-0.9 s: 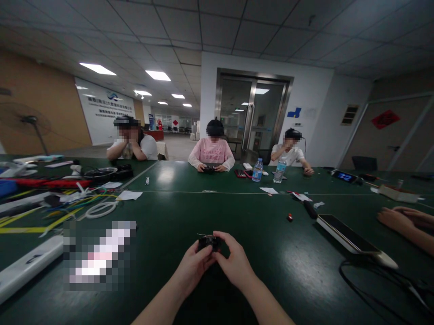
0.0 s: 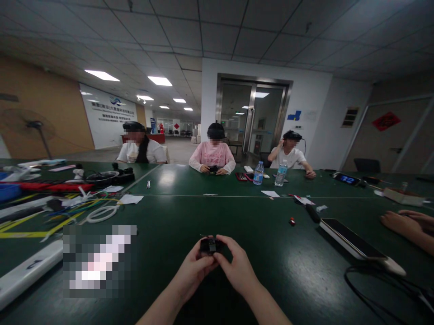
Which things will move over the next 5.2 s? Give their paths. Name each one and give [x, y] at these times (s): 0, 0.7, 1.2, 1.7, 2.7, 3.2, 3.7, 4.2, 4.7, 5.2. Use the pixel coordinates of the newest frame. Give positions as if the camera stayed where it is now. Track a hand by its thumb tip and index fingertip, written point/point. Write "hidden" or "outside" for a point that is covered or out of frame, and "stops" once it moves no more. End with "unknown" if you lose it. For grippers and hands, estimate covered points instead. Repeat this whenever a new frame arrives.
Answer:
tiny dark memory card: hidden hidden hidden hidden hidden hidden hidden hidden [224, 238] [237, 233]
left hand: [213, 257]/[213, 239] [202, 241]/[214, 238] [203, 242]/[214, 239] [203, 243]/[213, 241] [204, 244]/[215, 241] [203, 244]/[214, 240] [204, 244]/[212, 241] [203, 243]/[213, 240] [201, 241]/[212, 239] [199, 241]/[211, 239]
right hand: [219, 256]/[216, 237] [216, 256]/[213, 240] [215, 260]/[211, 248] [214, 261]/[210, 251] [215, 260]/[211, 251] [215, 261]/[211, 251] [215, 261]/[211, 251] [216, 255]/[213, 247] [225, 242]/[224, 236] [239, 235]/[237, 228]

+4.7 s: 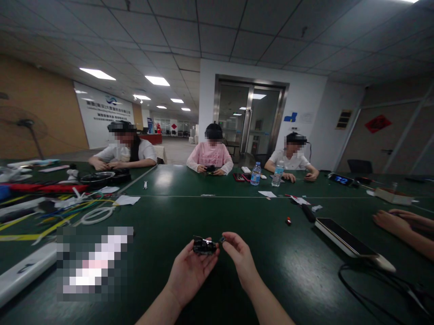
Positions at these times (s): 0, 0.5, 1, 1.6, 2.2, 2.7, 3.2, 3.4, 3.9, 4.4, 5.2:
tiny dark memory card: [222, 239] [234, 233] [239, 232] [230, 235] hidden hidden hidden hidden hidden hidden hidden
left hand: [199, 242]/[210, 240] [197, 242]/[209, 240] [197, 241]/[208, 239] [198, 242]/[209, 240] [201, 244]/[210, 245] [202, 246]/[211, 247] [209, 248]/[213, 247] [212, 253]/[212, 246] stops
right hand: [223, 242]/[222, 236] [237, 235]/[234, 229] [242, 232]/[240, 227] [233, 235]/[232, 231] [213, 257]/[210, 247] [212, 264]/[206, 253] [214, 263]/[208, 245] stops

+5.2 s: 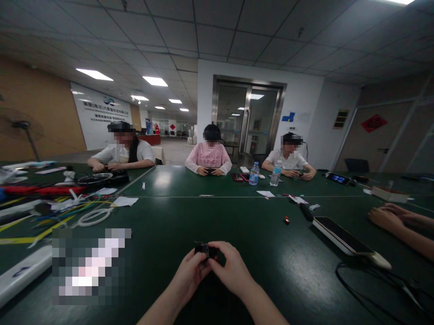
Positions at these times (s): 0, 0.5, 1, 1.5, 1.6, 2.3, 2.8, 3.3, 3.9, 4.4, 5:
tiny dark memory card: hidden hidden hidden hidden hidden [222, 240] [231, 232] [224, 238] hidden hidden hidden
left hand: [209, 254]/[209, 248] [200, 244]/[210, 241] [200, 243]/[211, 241] [198, 241]/[211, 243] [198, 241]/[211, 242] [196, 241]/[206, 239] [195, 239]/[206, 239] [195, 241]/[206, 241] [199, 243]/[207, 247] [197, 244]/[206, 248] [198, 245]/[207, 250]
right hand: [213, 262]/[207, 246] [215, 257]/[209, 244] [211, 264]/[206, 253] [210, 264]/[204, 254] [211, 263]/[205, 254] [222, 244]/[221, 235] [231, 235]/[231, 229] [224, 242]/[223, 235] [209, 265]/[204, 255] [208, 269]/[203, 259] [207, 269]/[201, 259]

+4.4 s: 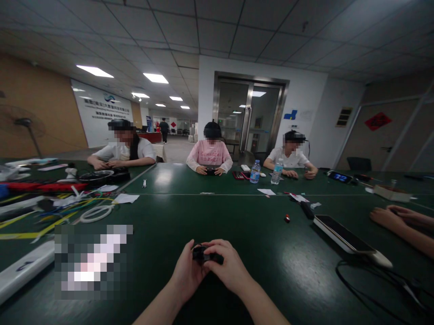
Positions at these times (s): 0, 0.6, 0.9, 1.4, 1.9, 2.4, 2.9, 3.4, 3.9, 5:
small black electronic device: [203, 255] [204, 255] [204, 253] [204, 249] [205, 245] [206, 243] [205, 247] [204, 250] stops
left hand: [198, 241]/[206, 245] [199, 242]/[207, 247] [199, 240]/[209, 246] [198, 239]/[210, 237] [198, 237]/[212, 238] [211, 254]/[211, 239] [211, 257]/[210, 242] [209, 259]/[209, 243] [213, 262]/[211, 247] [211, 260]/[212, 247]
right hand: [209, 266]/[203, 256] [207, 266]/[202, 256] [209, 264]/[203, 247] [212, 262]/[208, 242] [214, 254]/[211, 238] [214, 251]/[213, 236] [213, 254]/[210, 240] [213, 255]/[209, 243] [211, 258]/[209, 250] [213, 258]/[210, 252]

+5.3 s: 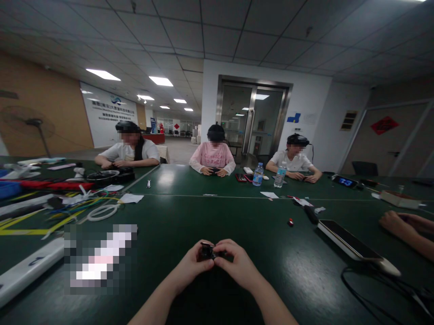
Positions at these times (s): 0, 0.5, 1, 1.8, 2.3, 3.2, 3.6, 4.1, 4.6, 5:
tiny dark memory card: hidden hidden hidden hidden hidden [229, 234] [244, 225] [238, 228] hidden hidden
left hand: [215, 262]/[214, 249] [214, 264]/[214, 246] [215, 264]/[215, 247] [214, 263]/[214, 245] [214, 263]/[214, 246] [211, 257]/[211, 240] [210, 260]/[211, 241] [212, 263]/[213, 243] [214, 262]/[214, 247] [214, 263]/[215, 247]
right hand: [216, 261]/[212, 253] [215, 261]/[211, 254] [216, 261]/[212, 253] [216, 261]/[211, 253] [216, 261]/[211, 253] [230, 237]/[228, 230] [247, 226]/[246, 221] [238, 231]/[238, 224] [215, 256]/[212, 250] [217, 255]/[213, 250]

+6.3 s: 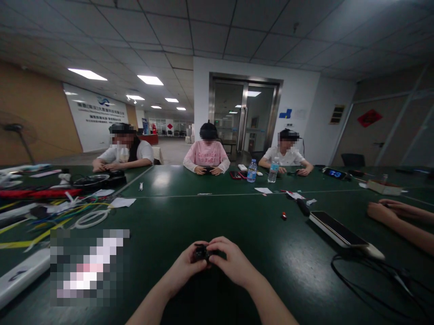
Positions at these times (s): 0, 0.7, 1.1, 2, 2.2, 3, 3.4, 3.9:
left hand: [207, 262]/[209, 246] [208, 262]/[209, 244] [208, 264]/[210, 244] [207, 253]/[209, 245] [207, 254]/[208, 244] [206, 261]/[205, 242] [205, 257]/[205, 243] [207, 262]/[208, 242]
right hand: [212, 259]/[205, 252] [218, 243]/[213, 239] [212, 256]/[208, 246] [208, 262]/[204, 246] [208, 265]/[203, 245] [210, 257]/[205, 244] stops

